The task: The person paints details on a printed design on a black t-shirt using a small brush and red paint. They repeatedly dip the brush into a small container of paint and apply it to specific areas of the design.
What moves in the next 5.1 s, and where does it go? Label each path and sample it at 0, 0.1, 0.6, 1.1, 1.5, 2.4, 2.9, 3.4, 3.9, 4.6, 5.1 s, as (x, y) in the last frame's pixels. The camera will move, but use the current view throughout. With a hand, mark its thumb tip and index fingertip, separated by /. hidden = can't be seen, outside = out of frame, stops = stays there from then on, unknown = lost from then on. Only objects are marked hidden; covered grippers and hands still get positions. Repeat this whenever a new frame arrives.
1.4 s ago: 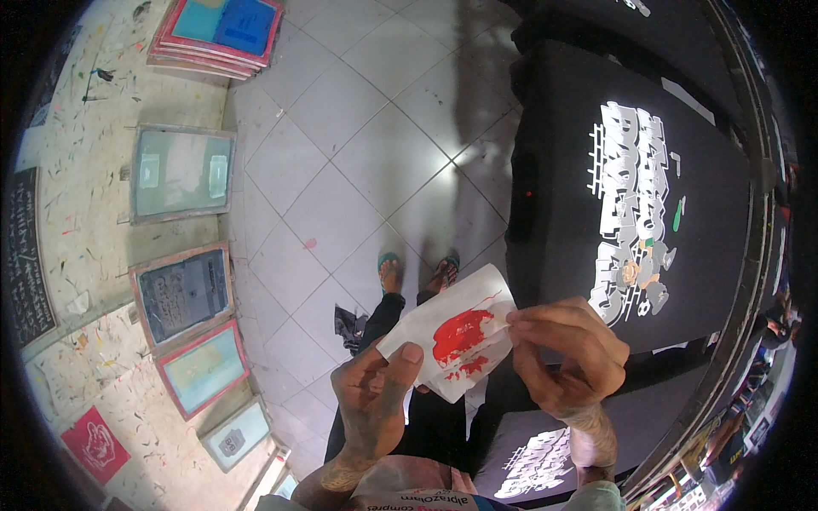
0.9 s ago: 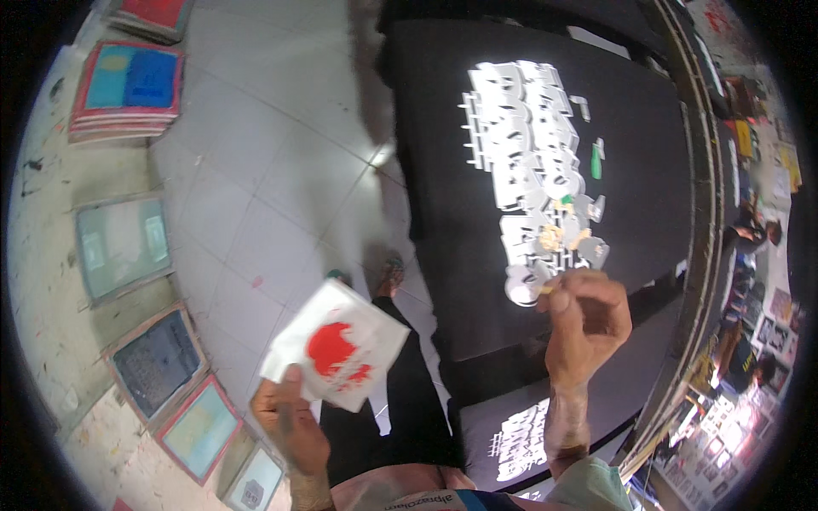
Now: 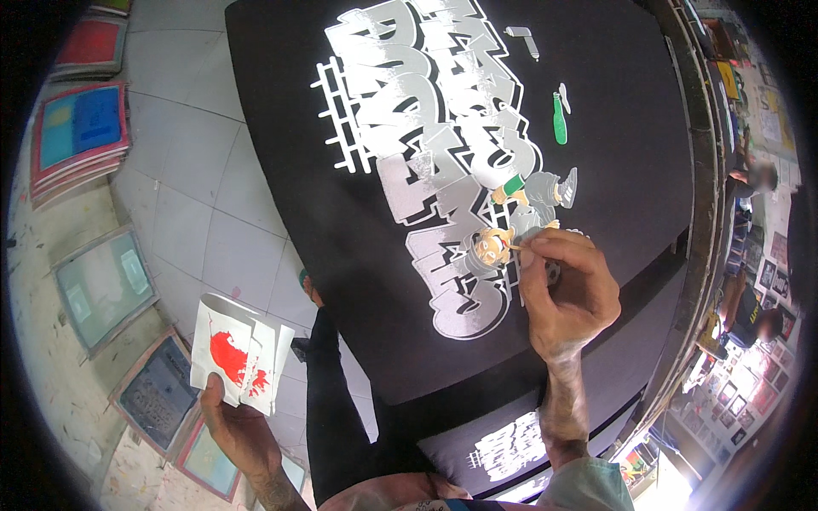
white paper palette with red paint: (240, 355) (241, 352) (245, 350) (247, 348) (245, 348) (246, 346) (243, 346) (252, 346) (253, 342) (250, 342) (236, 346)
left hand: (205, 386)/(215, 355) (206, 383)/(216, 356) (210, 377)/(218, 354) (211, 375)/(221, 350) (210, 377)/(220, 347) (210, 376)/(220, 352) (211, 379)/(219, 352) (215, 373)/(223, 351) (217, 369)/(224, 344) (215, 370)/(223, 342) (201, 380)/(211, 349)

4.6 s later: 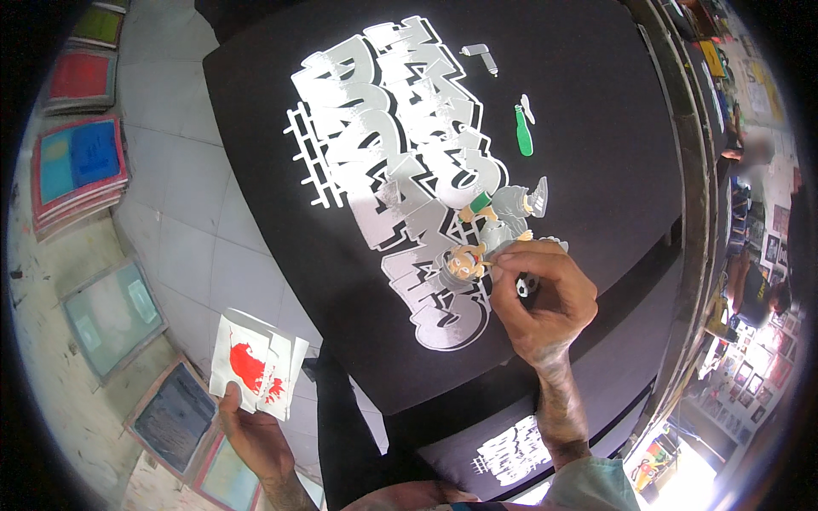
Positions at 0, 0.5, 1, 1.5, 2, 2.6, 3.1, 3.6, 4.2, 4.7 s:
white paper palette with red paint: (257, 364) (244, 368) (245, 376) (244, 405) (273, 486) outside outside outside outside outside
thin wooden paint stick: (487, 264) (483, 256) (478, 255) (713, 291) (511, 505) outside outside outside stops
left hand: (226, 391)/(232, 366) (213, 400)/(221, 372) (219, 411)/(222, 380) (214, 436)/(219, 409) (245, 500)/(253, 480) outside outside outside outside outside
right hand: (498, 271)/(507, 262) (492, 271)/(502, 256) (480, 271)/(493, 255) (710, 302)/(717, 286) outside outside outside outside stops

